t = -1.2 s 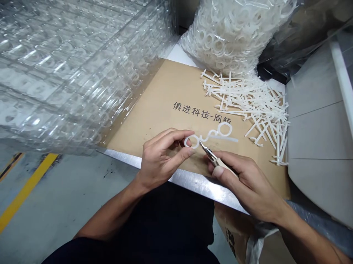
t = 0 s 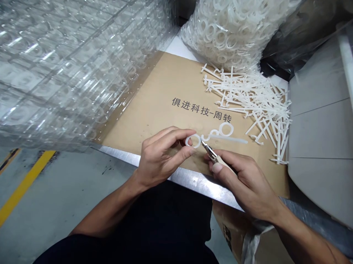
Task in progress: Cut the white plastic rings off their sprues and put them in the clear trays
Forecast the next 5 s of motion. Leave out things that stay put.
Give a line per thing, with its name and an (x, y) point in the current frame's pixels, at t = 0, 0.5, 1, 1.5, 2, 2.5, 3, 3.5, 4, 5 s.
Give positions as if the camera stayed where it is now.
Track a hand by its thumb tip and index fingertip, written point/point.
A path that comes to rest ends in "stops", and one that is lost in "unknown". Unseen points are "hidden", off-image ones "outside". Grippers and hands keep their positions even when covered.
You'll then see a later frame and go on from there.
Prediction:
side cutters with beige handles: (213, 155) (213, 156) (212, 150) (211, 151) (210, 151) (211, 152) (211, 152) (226, 135) (232, 138) (229, 134)
white plastic ring: (193, 142) (194, 142) (192, 141) (192, 143) (192, 146) (193, 147) (194, 149) (200, 157) (204, 168) (201, 158)
white plastic ring: (226, 130) (227, 131) (244, 133) stops
white plastic sprue: (214, 136) (215, 137) (232, 135) stops
left hand: (196, 149)/(197, 134) (196, 149)/(199, 135) (196, 151)/(194, 134) (198, 156)/(192, 135) (200, 161)/(192, 139) (201, 162)/(192, 140) (201, 163)/(194, 143) (201, 171)/(203, 150) (202, 178)/(213, 164) (204, 175)/(203, 154)
right hand: (212, 163)/(208, 169) (213, 163)/(211, 172) (212, 155)/(210, 169) (212, 157)/(219, 175) (211, 157)/(211, 172) (212, 158)/(211, 172) (211, 158)/(208, 170) (215, 155)/(210, 152) (212, 168)/(211, 155) (216, 160)/(212, 149)

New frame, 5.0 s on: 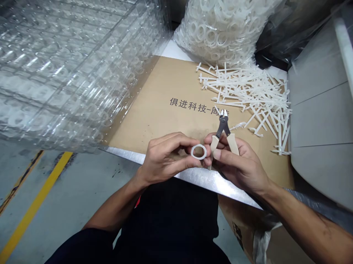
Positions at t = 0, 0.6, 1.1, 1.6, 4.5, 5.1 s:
white plastic ring: (199, 152) (199, 153) (201, 154) (203, 157) outside hidden
left hand: (202, 167)/(200, 147) (204, 167)/(200, 149) (206, 165)/(203, 151) (211, 169)/(203, 154) outside outside

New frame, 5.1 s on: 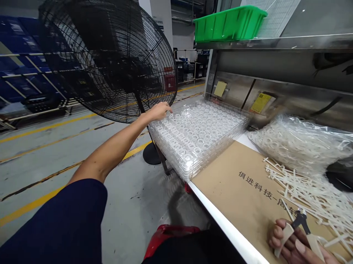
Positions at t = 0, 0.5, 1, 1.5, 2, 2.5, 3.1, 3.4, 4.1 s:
side cutters with beige handles: hidden (295, 221) outside outside outside outside (322, 262) (322, 258) (297, 238)
white plastic ring: (319, 239) (319, 239) (319, 239) (284, 219) (256, 202) (250, 212) (252, 215) (256, 207) (256, 203)
white plastic sprue: (309, 235) (309, 235) (309, 235) (288, 223) (271, 213) (264, 225) (267, 226) (272, 217) (273, 207)
left hand: (166, 115)/(173, 115) (178, 116)/(186, 112) (265, 209)/(272, 207) (324, 240)/(319, 239) (258, 204)/(257, 206) (248, 213)/(253, 213) (251, 217)/(254, 212) (254, 210)/(256, 204) (259, 211)/(258, 200)

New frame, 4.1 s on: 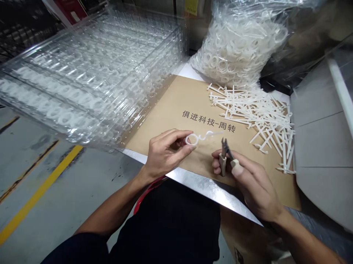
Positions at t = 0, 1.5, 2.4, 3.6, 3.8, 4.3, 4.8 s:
side cutters with beige handles: (227, 153) (214, 158) (214, 158) (235, 142) (235, 142) (233, 143) (239, 148)
white plastic ring: (192, 139) (196, 145) (197, 146) (206, 159) stops
white plastic sprue: (208, 134) (216, 141) (218, 143) (215, 138) stops
left hand: (196, 145)/(194, 134) (199, 152)/(199, 140) (200, 152)/(203, 141) (204, 166)/(214, 155) (205, 167)/(215, 157) (205, 167)/(214, 157) (205, 166)/(212, 155)
right hand: (233, 164)/(216, 157) (215, 162)/(210, 174) (215, 161)/(213, 177) (212, 158)/(215, 155) (213, 158)/(215, 155) (210, 161)/(215, 156) (212, 161)/(217, 158)

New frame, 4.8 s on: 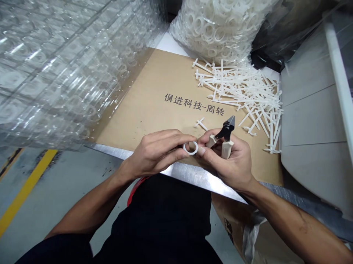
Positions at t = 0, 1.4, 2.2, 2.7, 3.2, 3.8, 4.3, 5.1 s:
side cutters with beige handles: (226, 132) (223, 131) (222, 129) (220, 127) stops
left hand: (190, 155)/(198, 142) (195, 164)/(193, 145) (193, 161)/(197, 146) (194, 161)/(197, 150) (195, 162)/(195, 148) (197, 168)/(195, 146) (196, 165)/(196, 147) unknown
right hand: (197, 148)/(203, 145) (196, 150)/(199, 144) (197, 149)/(199, 143) (198, 151)/(198, 142) (198, 154)/(199, 142) (196, 155)/(196, 143) (194, 155)/(197, 144) (224, 142)/(210, 134)

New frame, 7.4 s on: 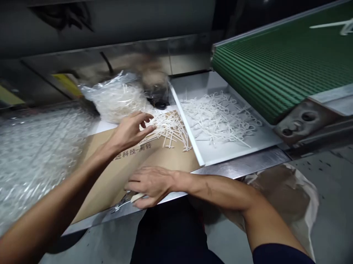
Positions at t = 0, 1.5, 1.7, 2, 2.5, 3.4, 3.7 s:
side cutters with beige handles: (127, 201) (130, 184) (130, 184) (131, 184) (131, 187) (131, 194) (131, 170)
white sprue with two rings: hidden (204, 137) (203, 136) (204, 131) (206, 116) (132, 163) (131, 164)
left hand: (156, 127)/(155, 119) (195, 132)/(203, 131) (195, 131)/(203, 131) (195, 128)/(201, 128) (207, 116)/(206, 117) (132, 169)/(132, 163) (127, 173)/(126, 168)
right hand: (133, 201)/(130, 192) (137, 188)/(137, 184) stops

